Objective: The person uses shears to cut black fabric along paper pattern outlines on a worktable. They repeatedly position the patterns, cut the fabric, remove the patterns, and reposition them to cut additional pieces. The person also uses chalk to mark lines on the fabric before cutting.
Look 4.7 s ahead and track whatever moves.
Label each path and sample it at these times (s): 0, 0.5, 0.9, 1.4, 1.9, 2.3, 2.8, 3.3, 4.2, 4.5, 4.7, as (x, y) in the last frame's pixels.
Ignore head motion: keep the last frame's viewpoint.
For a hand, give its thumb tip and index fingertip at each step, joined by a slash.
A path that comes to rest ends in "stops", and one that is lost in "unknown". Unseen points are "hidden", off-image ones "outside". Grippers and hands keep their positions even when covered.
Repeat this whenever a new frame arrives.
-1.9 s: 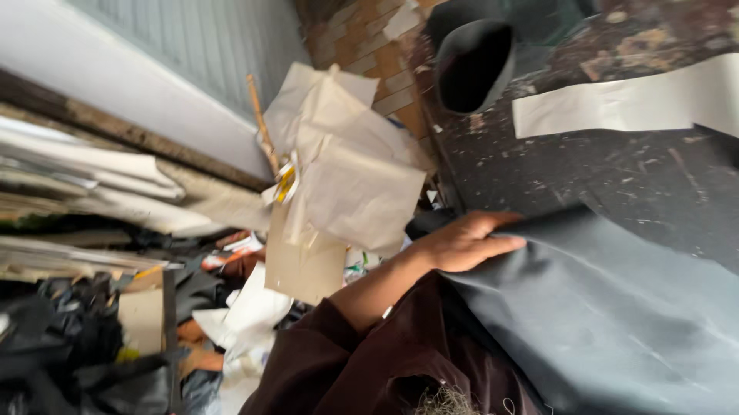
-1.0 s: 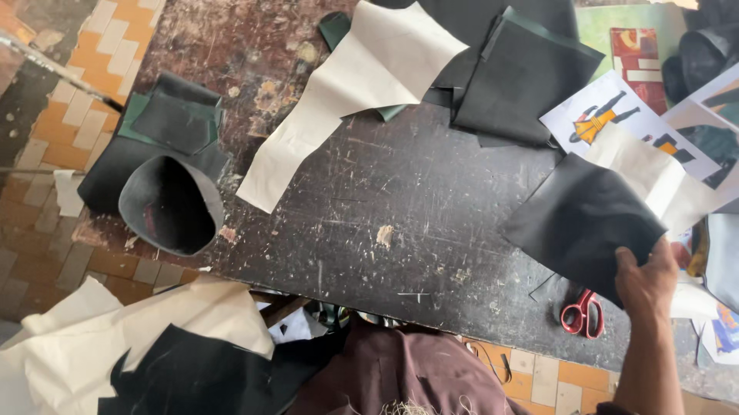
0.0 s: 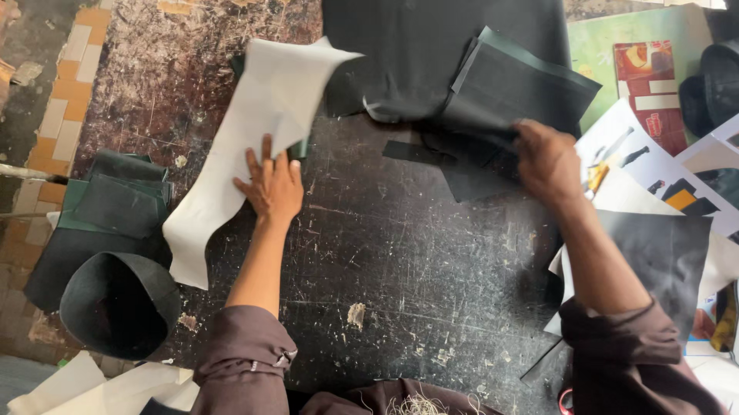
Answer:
long white paper pattern: (254, 133) (216, 153) (222, 185) stops
large folded black fabric sheet: (450, 63) (451, 179) (464, 262) (497, 309) (511, 327) (515, 309) (495, 373) (436, 311) (385, 342) outside outside
curled dark green fabric strip: (299, 148) (284, 140) stops
left hand: (297, 165)/(285, 153) (272, 210)/(264, 185) (387, 294)/(389, 281) (409, 379)/(409, 366) (422, 396)/(423, 359) (428, 396)/(429, 357) (436, 397)/(438, 356) outside outside outside outside
right hand: (520, 142)/(513, 125) (456, 316)/(431, 287) (447, 353)/(456, 327) (488, 313)/(508, 296) (490, 313)/(509, 295) (495, 312)/(508, 309) (502, 322)/(521, 305) outside (477, 347)/(489, 334) (470, 341)/(475, 340) (471, 345)/(469, 339)

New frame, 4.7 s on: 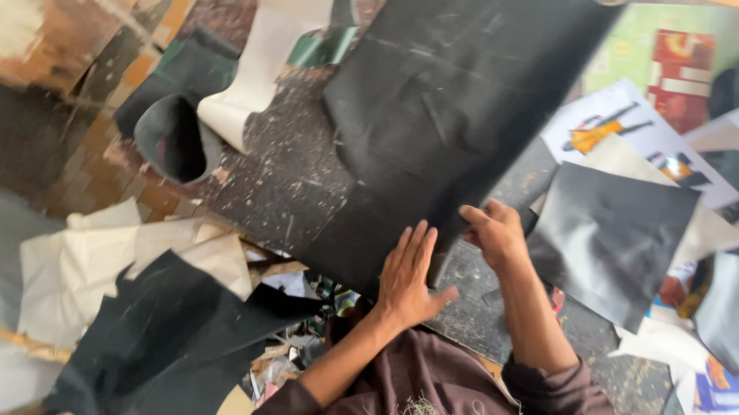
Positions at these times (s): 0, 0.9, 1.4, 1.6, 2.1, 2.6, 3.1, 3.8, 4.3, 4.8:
large folded black fabric sheet: (445, 121) (365, 153) (321, 270) (264, 289) (568, 139) (474, 147) (441, 137) (466, 131) (481, 131) (453, 135)
left hand: (443, 282)/(424, 233) (216, 201)/(208, 195) (191, 206)/(186, 194) (222, 144)/(214, 127) outside (433, 128)/(448, 100) (345, 206)/(339, 177) (429, 279)/(445, 259) (462, 300)/(465, 289) (453, 307)/(457, 298)
right hand: (465, 208)/(466, 210) (509, 87)/(507, 111) (396, 298)/(419, 308) (441, 285)/(489, 308) (539, 252)/(557, 278) (412, 298)/(409, 295) (530, 321)/(551, 317) (495, 310)/(500, 287) (497, 312)/(498, 298) (609, 294)/(659, 295)

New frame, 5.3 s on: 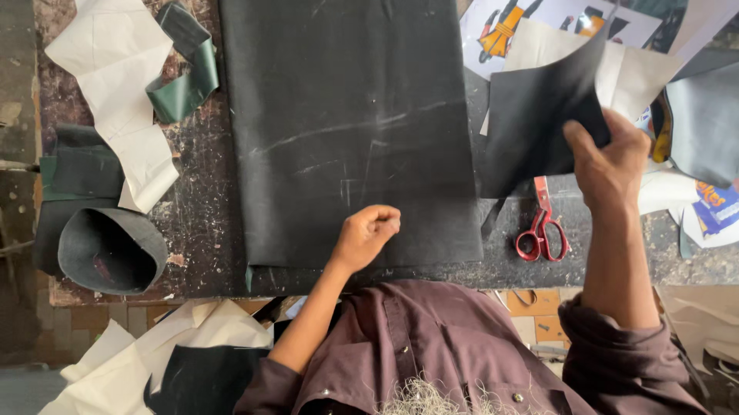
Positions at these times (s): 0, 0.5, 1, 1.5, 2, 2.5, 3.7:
square black fabric piece: (545, 115) (415, 191) (408, 193) (403, 199) (394, 200) (396, 191) (412, 187)
left hand: (398, 222)/(401, 213) (349, 187)/(361, 169) (358, 199)/(348, 188) (359, 200)/(353, 182) (350, 191)/(343, 174) (349, 208)/(334, 203) (364, 230)/(352, 228)
right hand: (569, 132)/(576, 124) (475, 224)/(484, 207) (470, 243)/(484, 232) (454, 257)/(464, 251) (465, 214)/(475, 199) (463, 162)/(473, 158) (459, 162)/(482, 146)

